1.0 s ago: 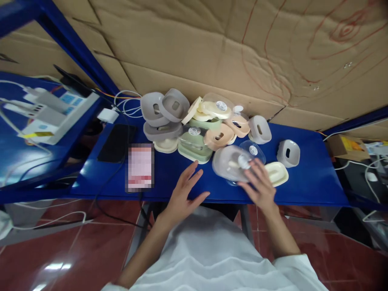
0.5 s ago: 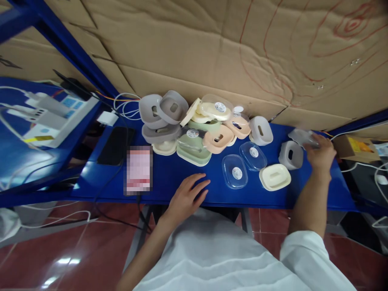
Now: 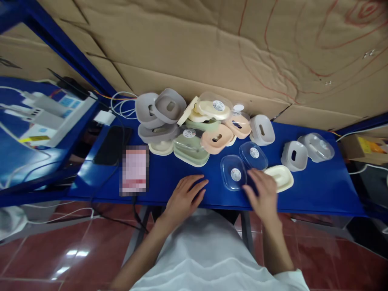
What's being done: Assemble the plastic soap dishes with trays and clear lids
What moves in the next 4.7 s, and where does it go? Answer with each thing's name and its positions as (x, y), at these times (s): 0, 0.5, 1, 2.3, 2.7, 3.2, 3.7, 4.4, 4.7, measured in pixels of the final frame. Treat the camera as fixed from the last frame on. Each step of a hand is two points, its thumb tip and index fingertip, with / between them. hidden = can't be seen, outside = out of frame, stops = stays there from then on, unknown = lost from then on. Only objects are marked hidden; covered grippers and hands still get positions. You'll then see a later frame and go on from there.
clear plastic lid: (233, 172) (218, 179) (212, 187) (184, 182) (187, 180) (203, 180) (199, 184) (199, 185) (202, 185)
cream tray: (279, 178) (277, 180) (247, 186) (218, 175) (218, 175) hidden hidden hidden hidden
peach soap dish: (217, 138) (217, 138) (217, 138) (218, 144) (227, 170) (205, 183) (198, 187) stops
left hand: (202, 191)/(208, 181) (198, 196)/(213, 186) (209, 199)/(213, 188) (183, 198)/(184, 188) (184, 193)/(183, 184) (197, 196)/(196, 184) (196, 203)/(195, 192) (194, 203)/(195, 197) (196, 201)/(198, 193)
right hand: (250, 185)/(252, 172) (272, 192)/(272, 181) (245, 203)/(240, 189) (223, 158)/(217, 148) (222, 188)/(215, 176) (231, 197)/(220, 191) (212, 200)/(206, 185) (215, 199)/(206, 190) (215, 200)/(209, 185)

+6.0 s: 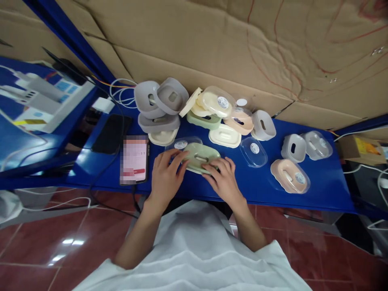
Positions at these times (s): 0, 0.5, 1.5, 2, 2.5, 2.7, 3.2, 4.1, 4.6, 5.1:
green soap dish: (201, 158) (207, 174) (207, 173) (207, 175) (284, 170) (340, 191) (315, 176) stops
clear plastic lid: (253, 152) (253, 152) (237, 157) (207, 173) (291, 170) (347, 191) (318, 175) stops
clear plastic lid: (182, 147) (190, 143) (190, 143) (190, 143) (190, 143) (193, 150) (199, 161) (187, 156) (185, 153) (185, 153)
grey soap dish: (263, 125) (263, 125) (263, 125) (263, 125) (263, 125) (263, 125) (263, 125) (240, 153) (251, 170) (233, 172)
cream tray: (225, 136) (225, 136) (225, 136) (225, 136) (225, 136) (225, 136) (225, 136) (225, 136) (216, 156) (217, 178)
left hand: (188, 161)/(190, 151) (200, 187)/(206, 179) (196, 187)/(197, 165) (199, 188)/(201, 168) (194, 173)/(191, 152) (193, 172)/(193, 158) (191, 177)/(196, 164) (185, 174)/(189, 161) (200, 179)/(213, 169) (210, 188)/(223, 180)
right hand: (204, 176)/(201, 165) (224, 183)/(221, 169) (239, 174)/(245, 158) (215, 192)/(208, 179) (273, 189)/(300, 182) (314, 195)/(352, 197) (285, 167)/(297, 154) (235, 164)/(231, 150) (234, 186)/(231, 172) (236, 189)/(233, 182)

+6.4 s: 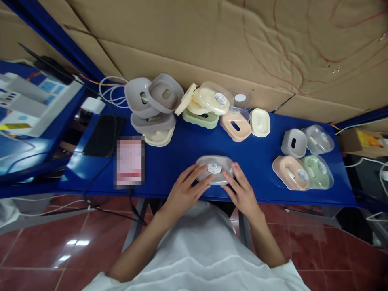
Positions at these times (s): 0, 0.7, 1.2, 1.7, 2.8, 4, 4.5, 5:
clear plastic lid: (215, 169) (213, 171) (258, 155) (269, 148) (281, 138) stops
grey soap dish: (214, 171) (213, 173) (256, 155) (266, 149) (279, 139) stops
peach soap dish: (236, 126) (236, 126) (236, 126) (236, 126) (210, 169) (208, 166) (206, 166) (205, 166)
clear plastic lid: hidden hidden hidden hidden (232, 123) (232, 123) (233, 139) (207, 164)
left hand: (207, 186)/(213, 177) (202, 186)/(209, 181) (202, 186)/(211, 178) (203, 186)/(209, 180) (202, 183)/(210, 173) (200, 182)/(208, 173) (196, 179)/(199, 163) (197, 178)/(194, 156)
right hand: (225, 186)/(224, 173) (223, 187)/(220, 172) (253, 166)/(265, 155) (258, 153)/(263, 143) (242, 142)/(250, 131) (229, 160)/(223, 145) (235, 154)/(233, 140) (217, 180)/(204, 173)

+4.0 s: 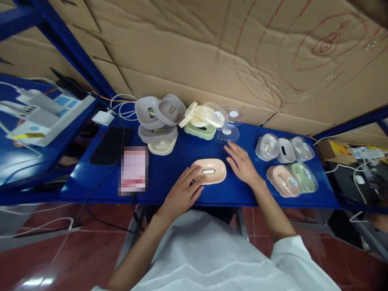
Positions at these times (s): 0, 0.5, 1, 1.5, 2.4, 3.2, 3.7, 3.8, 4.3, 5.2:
peach soap dish: (209, 171) (207, 171) (205, 173) (245, 143) (249, 139) stops
clear plastic lid: (227, 134) (229, 148) (207, 171) (247, 141) (251, 138) stops
green soap dish: (200, 130) (200, 130) (200, 130) (200, 130) (204, 168) (205, 171) (200, 180) (199, 178) (193, 176) (196, 180)
cream tray: hidden hidden hidden hidden (202, 141) (207, 189) hidden hidden hidden hidden
clear plastic lid: hidden hidden hidden hidden hidden (198, 140) (198, 140) (198, 140) (198, 140) (229, 154)
left hand: (200, 187)/(208, 179) (197, 185)/(200, 170) (198, 184)/(195, 163) (197, 182)/(197, 164) (195, 182)/(197, 175) (196, 187)/(198, 181) (193, 197)/(195, 190) (192, 195)/(193, 188) (189, 191)/(187, 186) (192, 194)/(189, 189)
right hand: (226, 167)/(221, 153) (232, 162)/(229, 149) (216, 186)/(204, 178) (238, 150)/(238, 134) (214, 153)/(207, 147) (224, 191)/(220, 182) (214, 193)/(205, 189) (213, 191)/(202, 187) (206, 186)/(196, 184) (242, 165)/(237, 163)

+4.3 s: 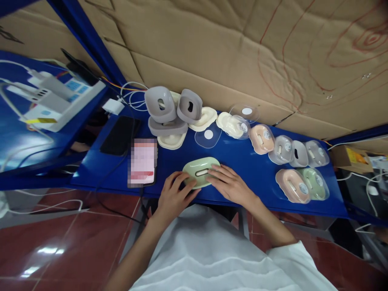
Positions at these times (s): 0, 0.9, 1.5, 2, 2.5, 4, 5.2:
green soap dish: (202, 172) (205, 178) (213, 176) (217, 176) (217, 176) (259, 149) (259, 149)
clear plastic lid: (208, 136) (240, 153) (248, 156) (219, 174) (218, 174) (261, 147) (261, 147)
clear plastic lid: (238, 127) (238, 127) (238, 127) (238, 127) (238, 127) (212, 165) (197, 151)
grey soap dish: (190, 106) (190, 106) (190, 106) (190, 106) (190, 106) (190, 106) (225, 177)
left hand: (196, 187)/(196, 182) (200, 191)/(198, 186) (203, 190)/(206, 182) (210, 188)/(209, 168) (209, 188)/(209, 170) (206, 183)/(211, 167) (210, 190)/(215, 186)
right hand: (215, 184)/(204, 181) (254, 166)/(249, 163) (247, 168)/(250, 156) (221, 190)/(218, 178) (222, 190)/(217, 179) (215, 167)/(211, 153) (248, 170)/(247, 158)

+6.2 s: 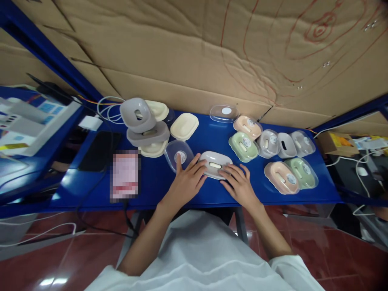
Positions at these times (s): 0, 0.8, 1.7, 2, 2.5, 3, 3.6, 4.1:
clear plastic lid: hidden hidden (188, 173) (190, 178) (205, 179) (214, 164) stops
left hand: (206, 176)/(211, 171) (171, 174)/(166, 161) (172, 175)/(169, 167) (191, 188)/(187, 175) (199, 194)/(200, 181) (205, 178)/(213, 166) stops
right hand: (223, 181)/(219, 172) (192, 184)/(187, 167) (197, 184)/(187, 177) (210, 186)/(207, 174) (226, 184)/(227, 169) (226, 179)/(224, 164) (226, 179)/(226, 165) (222, 178)/(224, 159)

